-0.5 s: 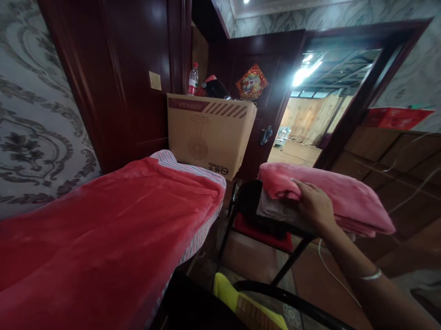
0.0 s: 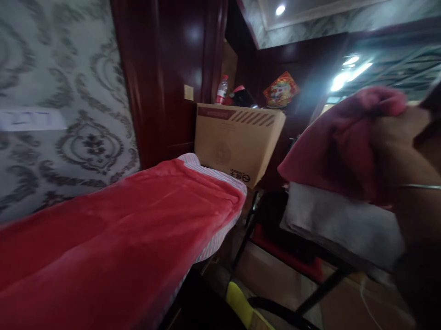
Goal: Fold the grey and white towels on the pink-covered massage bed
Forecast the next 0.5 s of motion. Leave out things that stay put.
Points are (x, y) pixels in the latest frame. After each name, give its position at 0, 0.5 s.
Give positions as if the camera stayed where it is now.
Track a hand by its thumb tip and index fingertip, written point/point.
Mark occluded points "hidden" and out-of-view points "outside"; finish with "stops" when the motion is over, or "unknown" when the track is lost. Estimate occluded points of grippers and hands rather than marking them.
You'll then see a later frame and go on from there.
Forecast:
pink plush towel: (262, 200) (161, 188)

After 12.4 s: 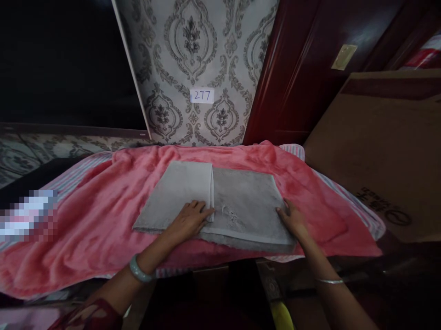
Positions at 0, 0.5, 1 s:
grey embroidered towel with white trim: (215, 205) (220, 204) (195, 205)
left hand: (205, 222)/(215, 211) (184, 197)/(190, 191) (168, 201)/(165, 203)
right hand: (279, 206)/(284, 199) (253, 241)/(250, 218) (265, 236)/(252, 220)

